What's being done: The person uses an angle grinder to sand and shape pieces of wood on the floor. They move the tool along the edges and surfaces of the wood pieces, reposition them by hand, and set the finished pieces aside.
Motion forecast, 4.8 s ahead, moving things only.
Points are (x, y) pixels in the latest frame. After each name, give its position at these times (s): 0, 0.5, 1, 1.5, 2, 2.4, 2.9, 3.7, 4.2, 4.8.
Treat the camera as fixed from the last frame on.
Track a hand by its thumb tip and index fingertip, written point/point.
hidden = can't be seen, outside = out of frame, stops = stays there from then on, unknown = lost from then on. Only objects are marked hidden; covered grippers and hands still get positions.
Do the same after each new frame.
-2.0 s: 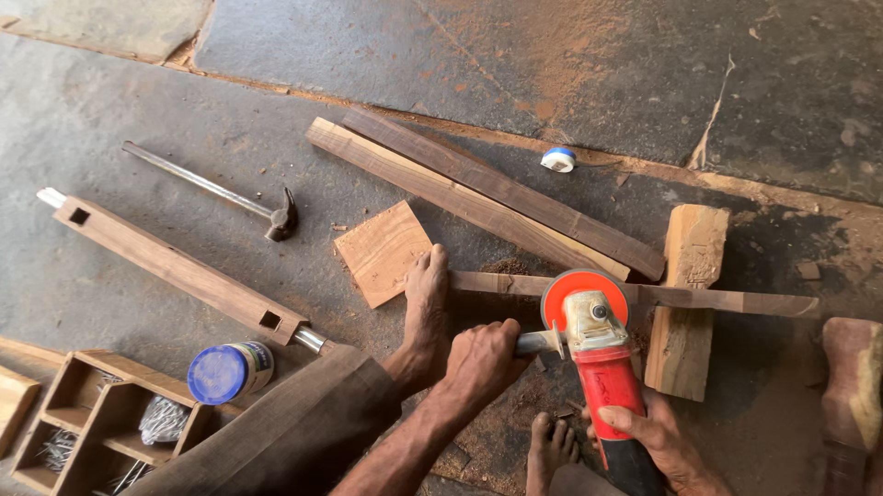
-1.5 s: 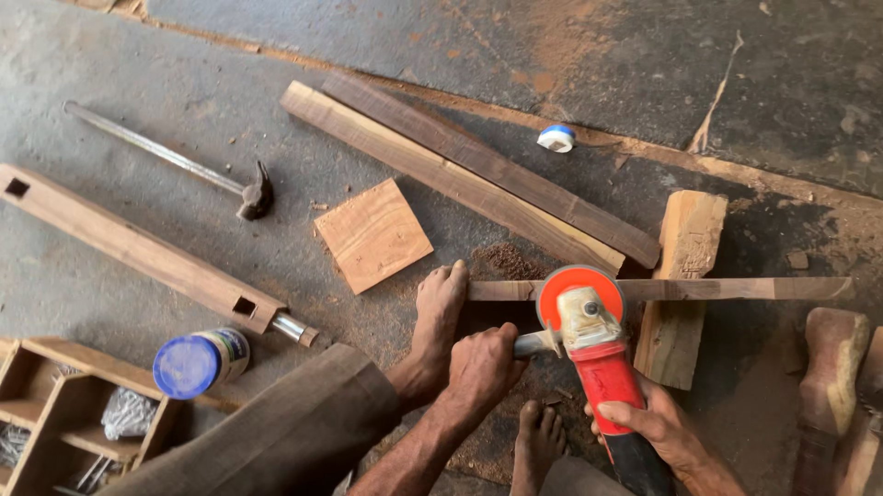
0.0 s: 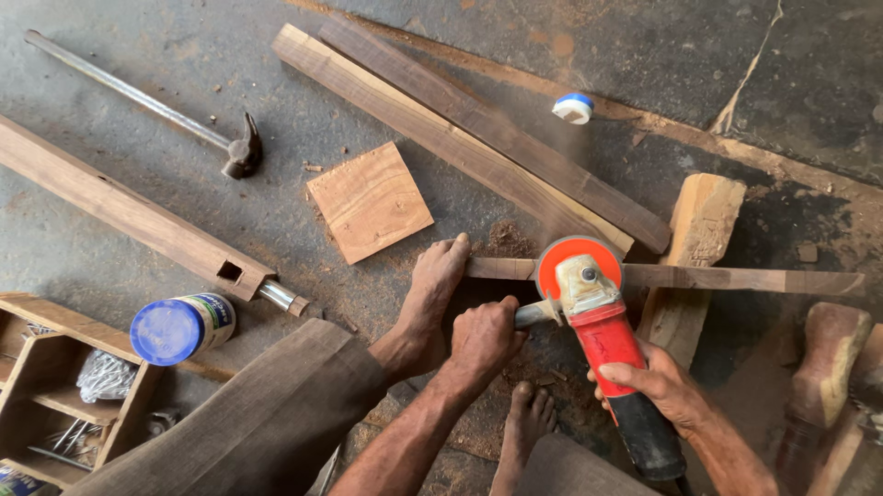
left hand: (525, 331)/(511, 319) (510, 327)/(494, 319) (518, 328)/(504, 316) (513, 331)/(498, 320) (524, 328)/(511, 319) (514, 330)/(502, 320) (523, 331)/(509, 318) (531, 328)/(517, 315) (523, 332)/(505, 325) (521, 340)/(508, 329)
right hand: (611, 366)/(596, 355) (592, 364)/(580, 348) (600, 363)/(589, 342) (599, 370)/(585, 349) (610, 367)/(598, 349) (604, 370)/(591, 347) (614, 370)/(602, 353) (621, 370)/(607, 352) (603, 377)/(591, 363) (609, 380)/(596, 363)

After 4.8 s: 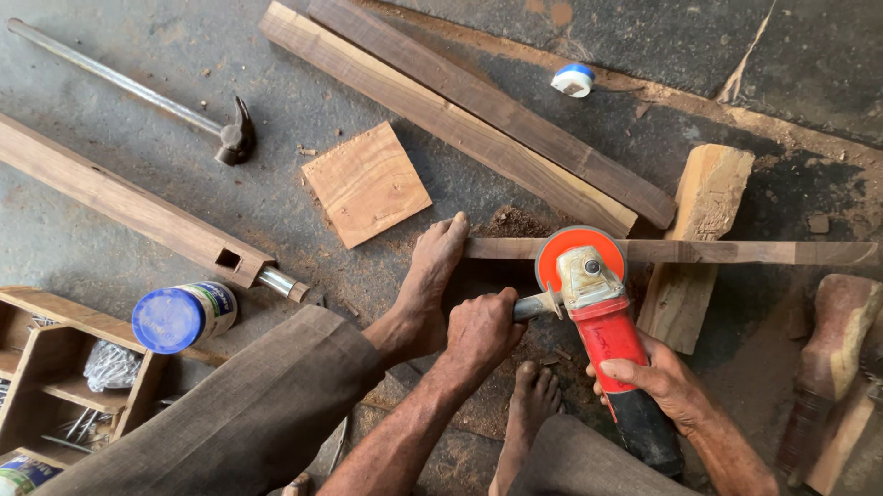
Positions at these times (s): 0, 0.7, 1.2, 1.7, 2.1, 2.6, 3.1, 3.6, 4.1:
red angle grinder: (606, 327) (599, 315) (610, 312) (658, 347) (604, 320) (587, 298) (631, 323) (607, 322) (616, 323)
left hand: (522, 323)/(509, 313) (518, 308)/(503, 302) (528, 307)/(515, 296) (466, 261)/(469, 236) (447, 240)/(467, 208) (444, 249)/(469, 211) stops
right hand: (612, 363)/(598, 345) (608, 353)/(591, 334) (618, 348)/(603, 326) (666, 389)/(637, 374) (612, 359)/(589, 347) (594, 329)/(575, 320) (636, 353)/(614, 339) (612, 353)/(595, 338) (624, 358)/(600, 346)

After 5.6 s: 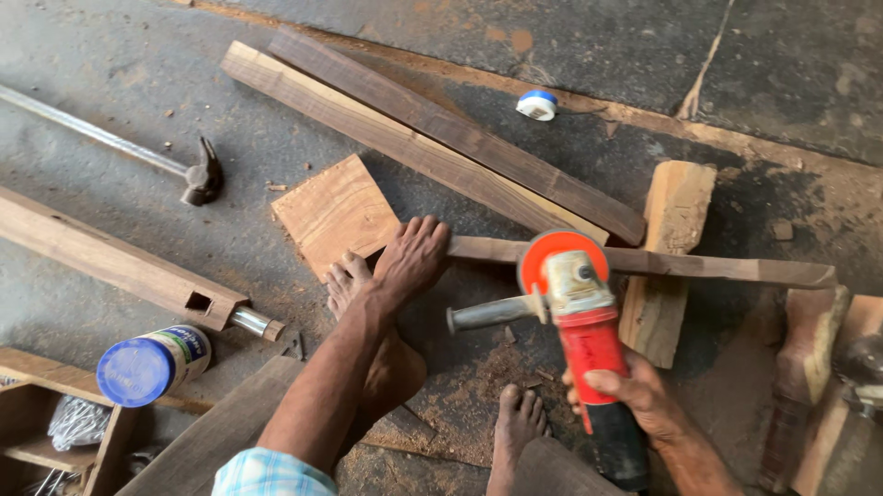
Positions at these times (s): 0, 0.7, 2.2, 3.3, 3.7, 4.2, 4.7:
red angle grinder: (588, 338) (598, 327) (695, 396) (545, 338) (546, 340) (542, 339) (550, 338)
shaped dark wood strip: (628, 262) (633, 251) (628, 259) (600, 301) stops
left hand: (450, 259)/(442, 234) (457, 258)/(443, 235) (509, 272)/(505, 239) (467, 333)/(454, 325) (465, 337)/(455, 324) (460, 341)/(452, 327) (467, 338)/(458, 326)
right hand: (595, 375)/(577, 356) (603, 365)/(588, 339) (695, 443)/(665, 407) (553, 372)/(540, 358) (548, 373)/(539, 361) (543, 373)/(535, 362) (553, 375)/(543, 357)

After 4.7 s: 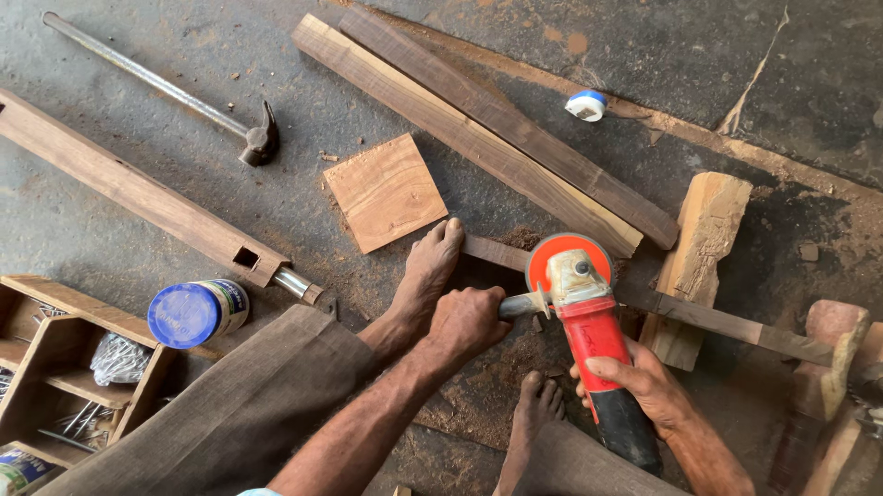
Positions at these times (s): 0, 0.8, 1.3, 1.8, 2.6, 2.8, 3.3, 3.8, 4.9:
right hand: (597, 362)/(581, 347) (595, 368)/(582, 354) (586, 363)/(574, 351) (595, 368)/(582, 354) (583, 364)/(571, 350) (592, 369)/(579, 358) (586, 351)/(574, 339) (588, 358)/(576, 345) (587, 346)/(575, 336)

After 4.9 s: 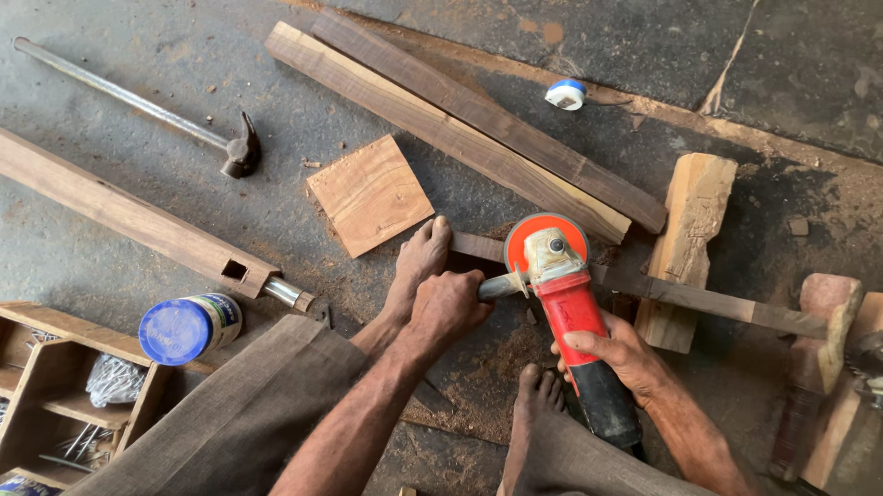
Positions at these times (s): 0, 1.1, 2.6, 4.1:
left hand: (489, 302)/(480, 292) (497, 299)/(489, 286) (503, 298)/(493, 288) (497, 320)/(485, 309)
right hand: (574, 337)/(563, 327) (580, 331)/(569, 324) (589, 336)/(576, 327) (582, 356)/(571, 339)

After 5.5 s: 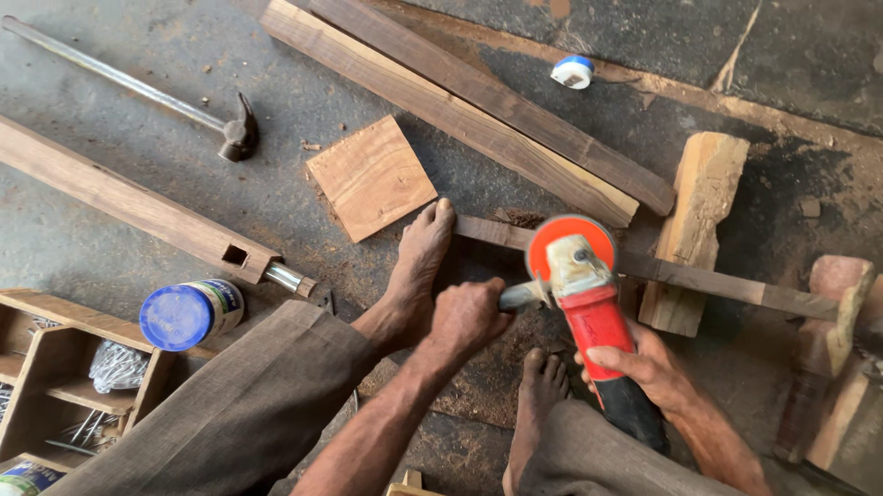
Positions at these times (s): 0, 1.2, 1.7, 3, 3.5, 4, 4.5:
red angle grinder: (593, 314) (604, 314) (651, 342) (626, 304) (610, 307) (626, 313) (583, 267)
shaped dark wood strip: (637, 266) (637, 266) (637, 266) (657, 241) (662, 236) (666, 254) (648, 228)
left hand: (510, 307)/(498, 300) (521, 310)/(512, 300) (512, 278)/(493, 238) (467, 207)/(464, 198) (465, 205)/(467, 196) (470, 204)/(467, 191) (470, 201)/(474, 177)
right hand: (598, 350)/(587, 333) (609, 352)/(595, 334) (657, 381)/(632, 366) (625, 336)/(607, 322) (608, 341)/(592, 331) (631, 349)/(607, 341) (590, 298)/(573, 291)

